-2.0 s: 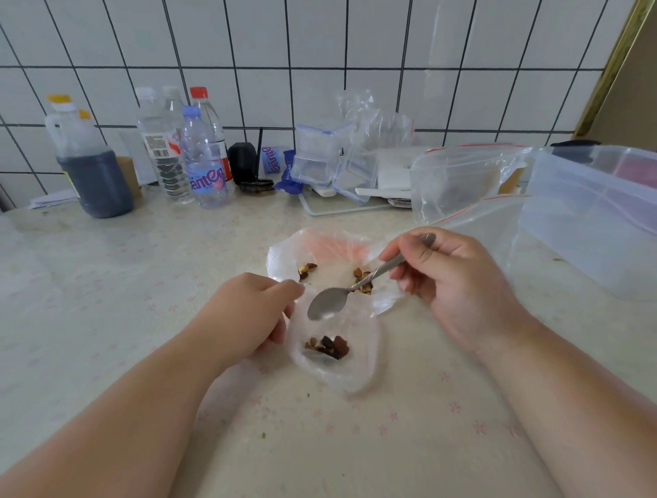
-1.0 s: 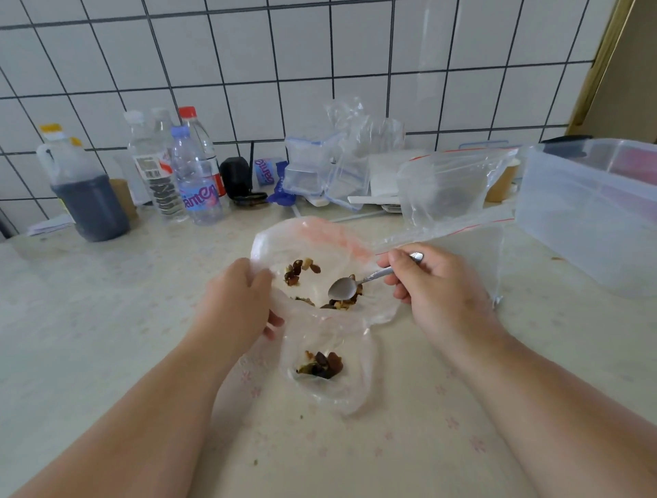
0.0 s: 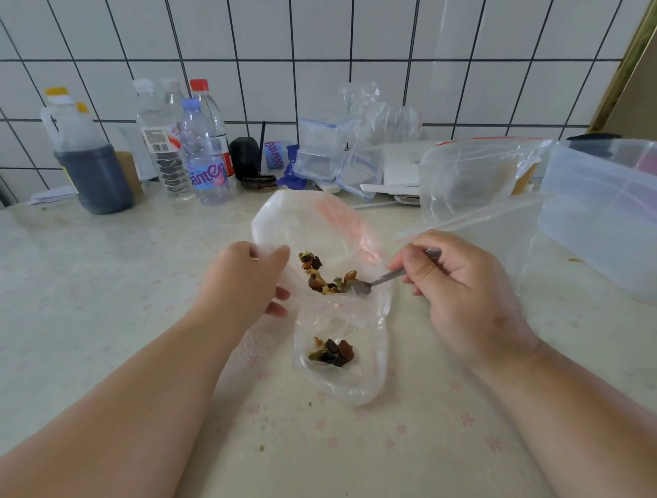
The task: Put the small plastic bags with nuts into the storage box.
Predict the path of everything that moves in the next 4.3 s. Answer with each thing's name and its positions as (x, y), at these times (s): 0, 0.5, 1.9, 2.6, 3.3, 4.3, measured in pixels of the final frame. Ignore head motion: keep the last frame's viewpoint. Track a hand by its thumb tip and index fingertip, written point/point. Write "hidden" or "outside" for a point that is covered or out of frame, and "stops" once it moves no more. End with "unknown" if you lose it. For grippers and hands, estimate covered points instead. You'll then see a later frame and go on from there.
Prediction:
metal spoon: (386, 277) (386, 259) (381, 265) (381, 285) (393, 252) (380, 268)
white plastic bag with red print: (322, 252) (335, 244) (342, 244) stops
left hand: (284, 247)/(276, 264) (296, 254)/(291, 257) (296, 249)/(300, 261) (294, 257)/(303, 266) (307, 272)/(305, 275) (298, 266)/(304, 259)
right hand: (406, 247)/(391, 265) (414, 238)/(398, 246) (421, 249)/(406, 255) (418, 233)/(410, 257) (440, 215)/(414, 234) (406, 247)/(387, 253)

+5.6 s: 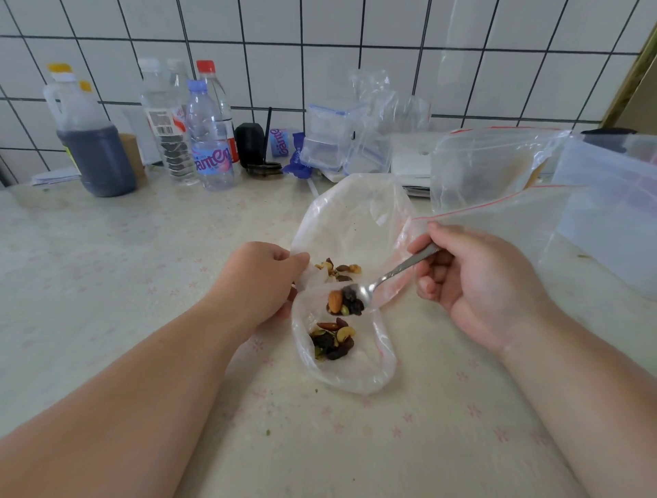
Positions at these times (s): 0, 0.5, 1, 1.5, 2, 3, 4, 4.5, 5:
metal spoon: (385, 278) (380, 278) (400, 253) (394, 262) (383, 270) (371, 291) (387, 259) (394, 263) (385, 264)
left hand: (302, 249)/(305, 275) (315, 254)/(307, 286) (305, 248)/(306, 265) (304, 240)/(306, 257) (304, 241)/(309, 258) (310, 253)/(292, 293) (307, 244)/(308, 249) (303, 236)/(305, 234) (303, 239)/(308, 256)
right hand: (425, 224)/(413, 247) (421, 228)/(400, 256) (425, 230)/(409, 245) (424, 231)/(403, 245) (416, 251)/(400, 261) (404, 235)/(386, 270) (415, 239)/(396, 245) (422, 244)/(405, 254) (409, 242)/(394, 253)

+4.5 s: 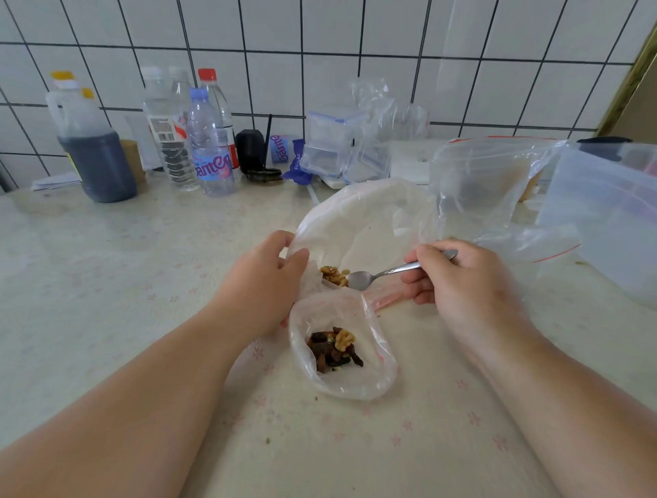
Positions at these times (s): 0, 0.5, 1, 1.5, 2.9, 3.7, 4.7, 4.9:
metal spoon: (393, 270) (384, 271) (382, 271) (389, 265) (379, 275) (379, 288) (390, 280) (382, 278)
left hand: (303, 243)/(305, 240) (303, 245)/(308, 263) (303, 250)/(307, 273) (316, 262)/(296, 289) (320, 283)/(307, 281) (316, 278)/(308, 282) (311, 255)/(316, 246) (318, 266)/(319, 252)
right hand: (421, 251)/(404, 261) (408, 249)/(393, 260) (417, 260)/(402, 264) (434, 221)/(423, 246) (402, 257)/(388, 270) (423, 227)/(411, 260) (415, 251)/(402, 269) (407, 254)/(393, 269)

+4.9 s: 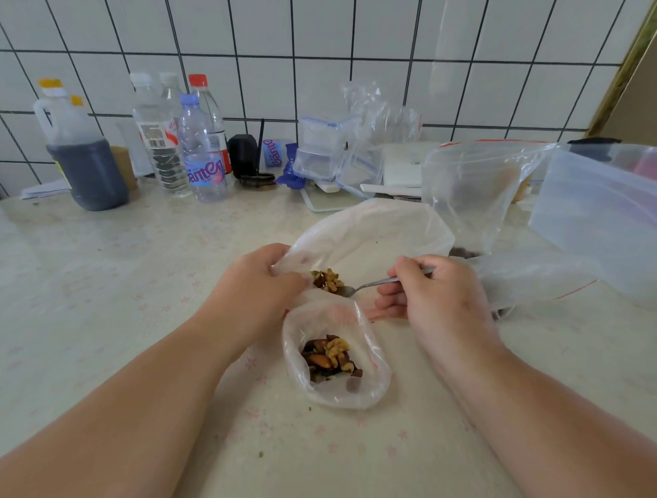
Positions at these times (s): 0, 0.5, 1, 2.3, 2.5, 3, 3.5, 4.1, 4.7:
metal spoon: (376, 283) (374, 276) (380, 279) (371, 277) (377, 269) (376, 295) (400, 262) (365, 284) (369, 275)
left hand: (311, 272)/(312, 258) (308, 279)/(311, 270) (305, 275)/(301, 271) (287, 280)/(290, 292) (283, 278)/(288, 292) (281, 277)/(287, 290) (287, 278)/(293, 291) (294, 281)/(296, 292) (284, 281)/(293, 293)
right hand: (401, 259)/(386, 274) (407, 256)/(393, 272) (423, 229)/(411, 260) (407, 259)/(394, 271) (420, 245)/(407, 261) (414, 245)/(397, 275) (430, 227)/(411, 253) (385, 275)/(371, 278) (400, 270)/(387, 271)

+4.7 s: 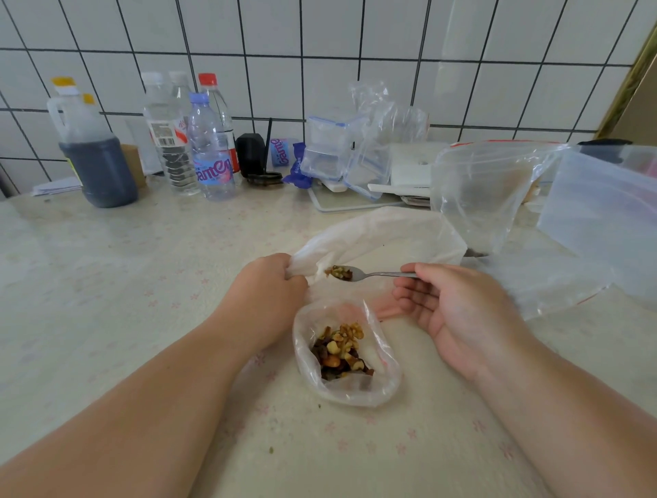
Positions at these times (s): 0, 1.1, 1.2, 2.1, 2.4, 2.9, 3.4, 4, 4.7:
metal spoon: (378, 274) (381, 275) (376, 276) (372, 282) (380, 279) (387, 274) (390, 297) (395, 250) (385, 274)
white plastic bag with red print: (377, 257) (377, 259) (377, 257) (379, 271) (375, 267) (369, 260) (362, 257) (356, 245) (342, 253)
left hand: (293, 279)/(302, 291) (300, 284)/(299, 289) (301, 285)/(299, 291) (303, 286)/(305, 296) (294, 282)/(301, 289) (294, 270)/(297, 284) (294, 258)/(298, 263) (290, 236)/(293, 259) (280, 241)/(279, 282)
right hand: (409, 270)/(396, 270) (398, 259)/(388, 268) (394, 260)/(380, 268) (398, 278)/(385, 280) (413, 272)/(401, 273) (427, 248)/(416, 263) (423, 271)/(408, 284) (415, 246)/(401, 250) (378, 282)/(381, 260)

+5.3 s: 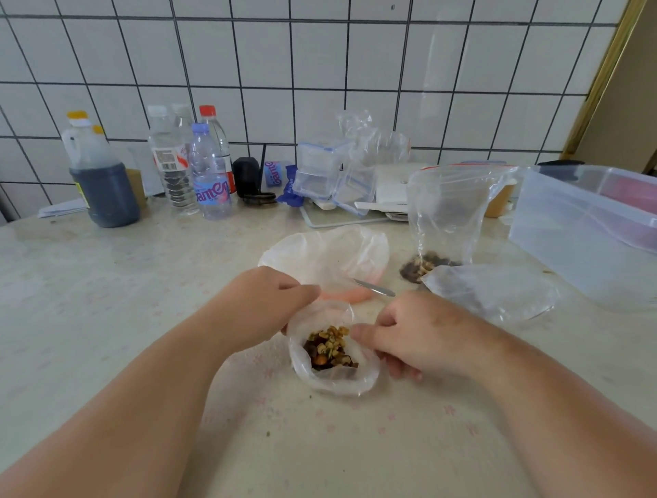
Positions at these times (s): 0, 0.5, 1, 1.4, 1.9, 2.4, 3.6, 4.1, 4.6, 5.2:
small clear zip bag with rolled rim: (334, 348) (345, 319) (353, 315) (349, 309) (352, 315) (350, 326) (354, 309) (354, 303) (353, 312) (358, 314)
left hand: (318, 285)/(288, 320) (320, 292)/(310, 314) (336, 307)/(332, 306) (300, 307)/(302, 305) (331, 283)/(339, 300) (311, 306)/(318, 301) (318, 313)/(322, 309) (326, 284)/(338, 292) (310, 303)/(308, 297) (329, 274)/(344, 288)
right hand: (348, 326)/(382, 358) (365, 305)/(371, 318) (372, 284)/(364, 295) (369, 306)/(377, 298) (359, 300)/(359, 308) (365, 307)/(365, 299) (380, 314)/(383, 304) (377, 290)/(370, 283) (389, 316)/(386, 309) (389, 297)/(386, 286)

